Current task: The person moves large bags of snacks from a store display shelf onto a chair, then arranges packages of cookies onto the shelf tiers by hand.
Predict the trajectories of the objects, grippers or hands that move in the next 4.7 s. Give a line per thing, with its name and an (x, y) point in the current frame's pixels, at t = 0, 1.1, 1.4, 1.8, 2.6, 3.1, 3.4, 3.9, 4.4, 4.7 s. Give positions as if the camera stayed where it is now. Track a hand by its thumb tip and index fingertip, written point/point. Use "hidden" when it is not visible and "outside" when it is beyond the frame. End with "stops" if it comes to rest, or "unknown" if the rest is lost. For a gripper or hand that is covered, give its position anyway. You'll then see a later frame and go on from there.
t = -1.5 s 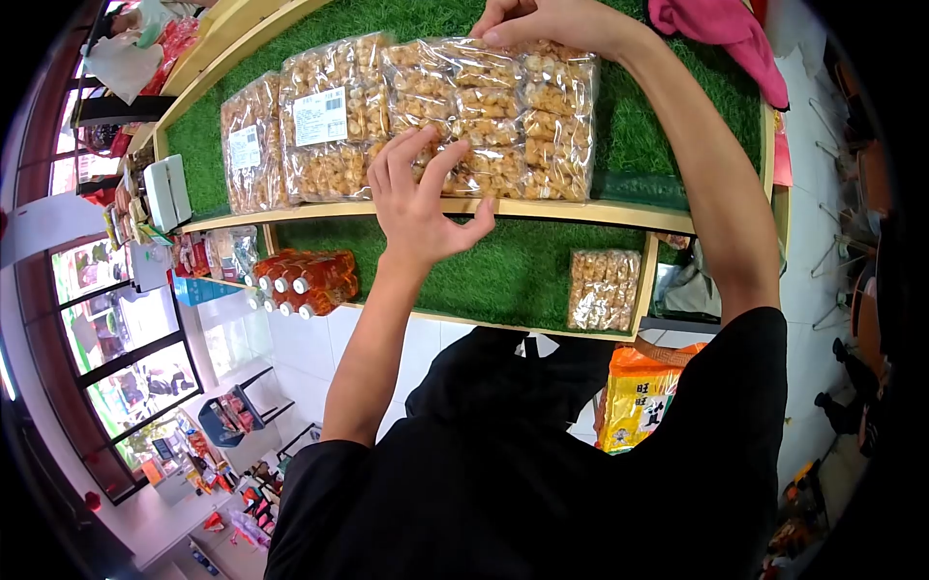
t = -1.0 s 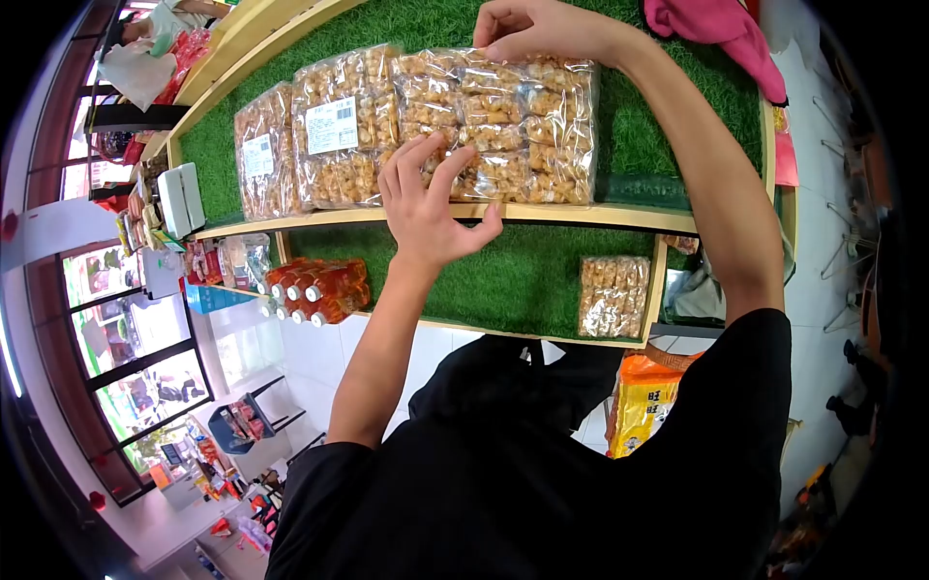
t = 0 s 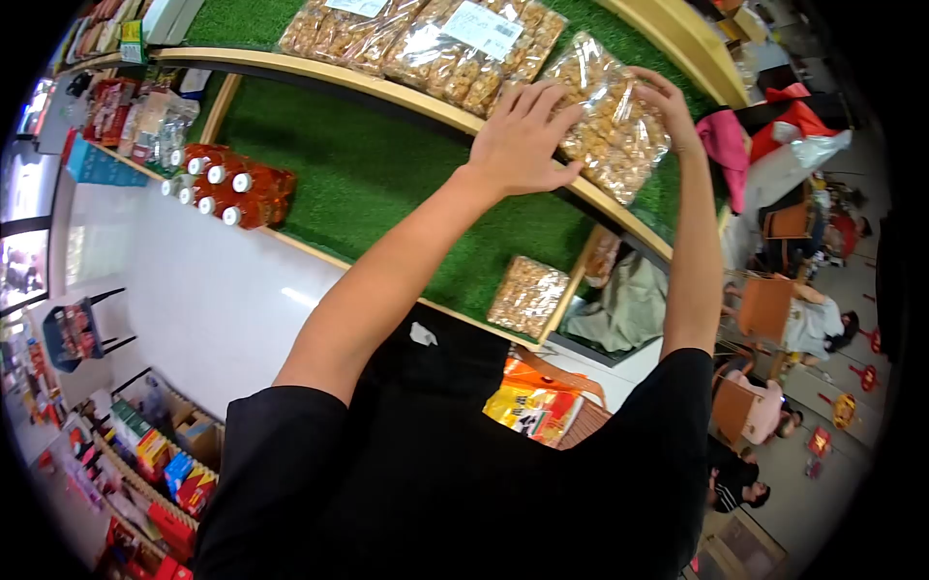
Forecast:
clear cookie package, plain side up: (607, 119) (510, 266) (463, 279) (477, 275) stops
clear cookie package with white label: (473, 46) (473, 46) (473, 46) (473, 46) (473, 46) (487, 47) (491, 46) (480, 41) (464, 122) (458, 214)
left hand: (577, 160)/(581, 110) (436, 255)/(441, 232) (433, 284)/(430, 259) (459, 291)/(456, 263) (400, 132)/(411, 105) (412, 120)/(386, 75) (411, 112)/(388, 62) (400, 156)/(384, 109) (331, 134)/(360, 121) (422, 244)/(411, 202)
right hand: (638, 89)/(629, 71) (522, 306)/(562, 289) (474, 296)/(491, 286) (479, 305)/(480, 291) (542, 19)/(581, 4) (540, 32)/(575, 22) (540, 29)/(568, 21) (518, 96)/(588, 43) (504, 206)/(550, 161) (530, 274)/(535, 238)

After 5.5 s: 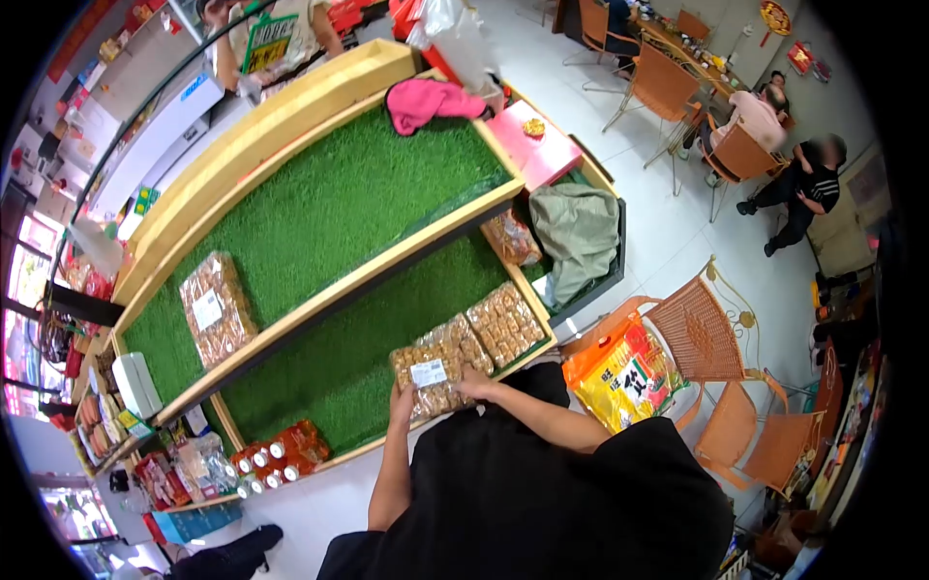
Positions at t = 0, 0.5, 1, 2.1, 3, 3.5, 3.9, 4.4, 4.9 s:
clear cookie package with white label: (428, 377) (412, 400) (402, 378) stops
left hand: (413, 385)/(408, 375) (395, 415)/(394, 412) (391, 395)/(372, 383) (429, 462)/(432, 461) (488, 487)/(484, 487) (478, 475)/(481, 482) (510, 538)/(513, 534) (572, 540)/(568, 529) (552, 535)/(545, 527)
right hand: (451, 390)/(454, 373) (430, 413)/(434, 394) (443, 399)/(439, 391) (475, 370)/(470, 370) (553, 331)/(557, 336) (583, 355)/(584, 361) (536, 418)/(531, 416) (472, 484)/(464, 480) (445, 479)/(435, 474)

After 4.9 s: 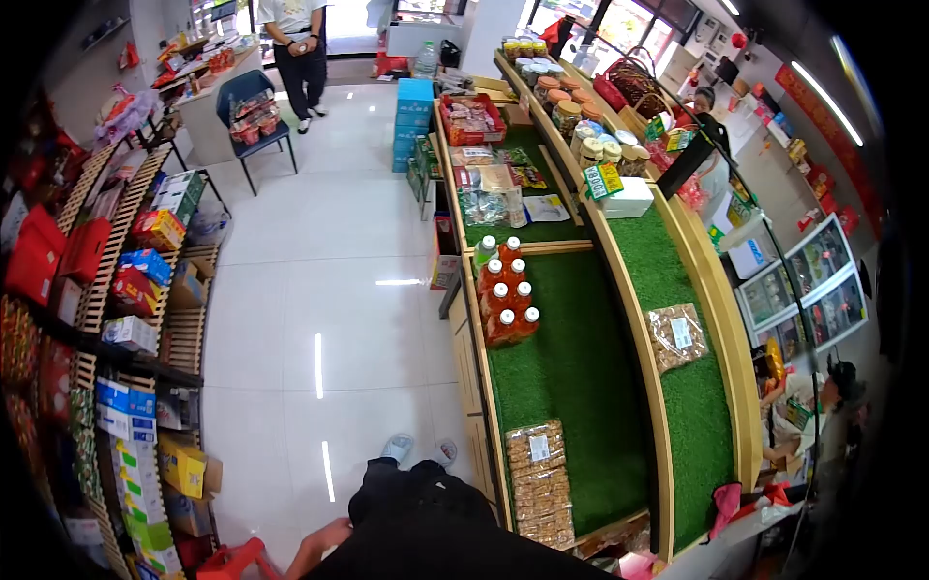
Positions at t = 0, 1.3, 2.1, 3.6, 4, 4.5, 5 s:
left hand: (362, 535)/(365, 526) (487, 460)/(494, 444) (461, 395)/(467, 386) (498, 437)/(503, 423) (564, 408)/(561, 400) (638, 390)/(641, 386) (660, 325)/(663, 307)
right hand: (511, 491)/(513, 481) (541, 469)/(535, 462) (526, 416)/(518, 408) (550, 451)/(546, 437) (618, 403)/(616, 401) (674, 379)/(678, 378) (666, 381)/(672, 373)

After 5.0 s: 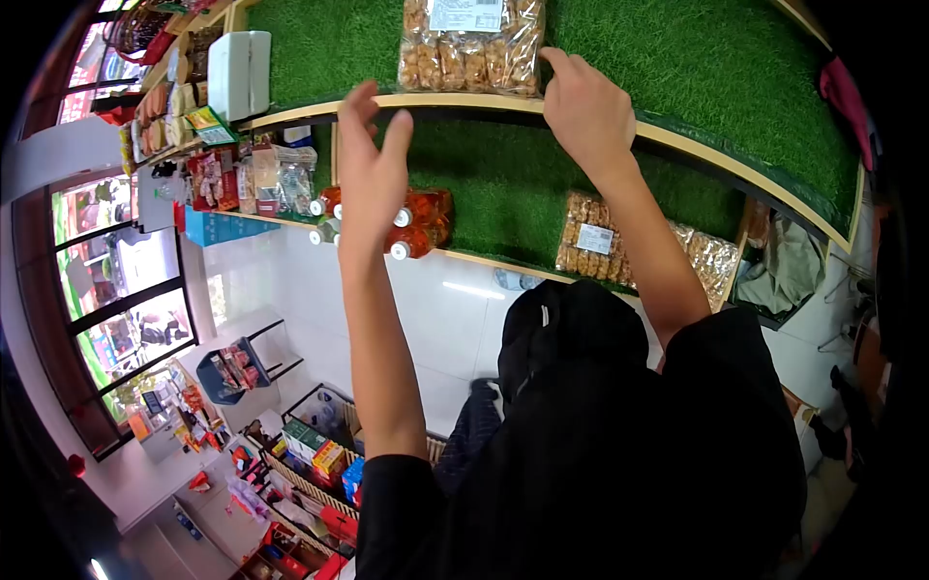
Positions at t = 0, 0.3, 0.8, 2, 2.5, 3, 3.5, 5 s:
clear cookie package with white label: (472, 32) (474, 49) (473, 71) (519, 288) (510, 265) (527, 209) (525, 222) (530, 221)
left hand: (403, 120)/(372, 90) (450, 83)/(408, 61) (443, 92)/(405, 57) (528, 327)/(512, 322) (483, 284)/(470, 270) (512, 226)/(484, 206) (508, 251)/(482, 242) (429, 354)/(437, 351)
right hand: (562, 85)/(551, 59) (559, 78)/(547, 62) (560, 79)/(552, 66) (544, 283)/(542, 260) (558, 284)/(555, 255) (563, 259)/(567, 226) (552, 278)/(550, 259) (619, 271)/(623, 269)

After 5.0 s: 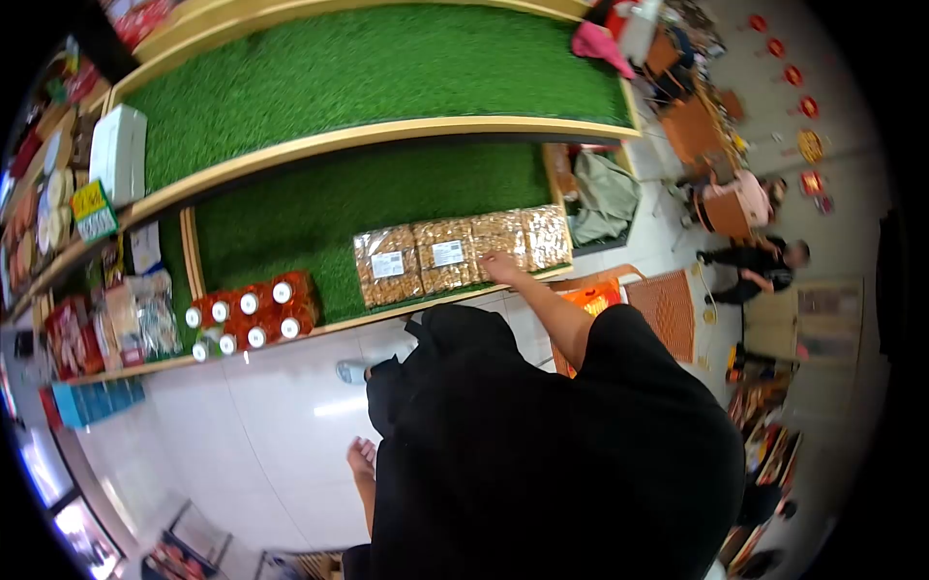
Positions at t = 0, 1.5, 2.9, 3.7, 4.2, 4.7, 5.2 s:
left hand: (354, 441)/(359, 435) (369, 444)/(369, 442) (223, 355)/(231, 349) (367, 322)/(363, 327) (379, 313)/(374, 319) (382, 317)/(379, 323) (366, 310)/(363, 315)
right hand: (480, 263)/(481, 262) (515, 375)/(504, 370) (474, 374)/(468, 373) (554, 285)/(553, 284) (561, 262)/(570, 256) stops

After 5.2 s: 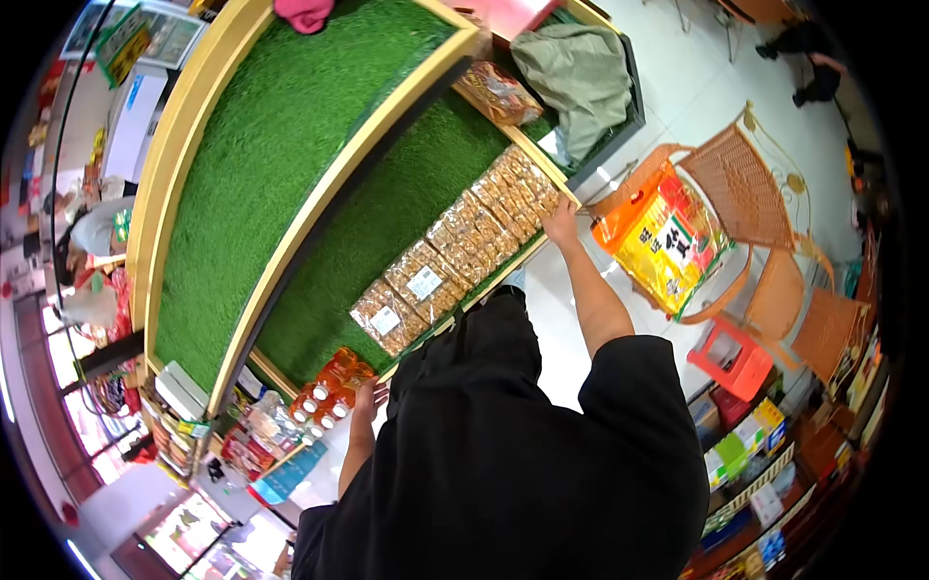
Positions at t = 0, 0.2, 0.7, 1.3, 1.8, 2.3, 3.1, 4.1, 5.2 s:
clear cookie package with white label: (388, 318) (388, 318) (388, 318) (388, 318) (388, 318) (388, 318) (384, 320) (466, 188) (354, 34)
left hand: (374, 380)/(379, 380) (362, 368)/(368, 368) (375, 360)/(379, 363) (405, 336)/(409, 331) (393, 365)/(396, 365) (382, 348)/(383, 344) (375, 335)/(377, 329) (462, 250)/(430, 238) (375, 82)/(312, 75)
right hand: (546, 215)/(562, 193) (551, 217)/(566, 197) (555, 214)/(565, 197) (546, 227)/(562, 206) (419, 323)/(416, 311) (403, 335)/(411, 319) (397, 328)/(406, 306) (505, 215)/(507, 188) (415, 36)/(404, 18)

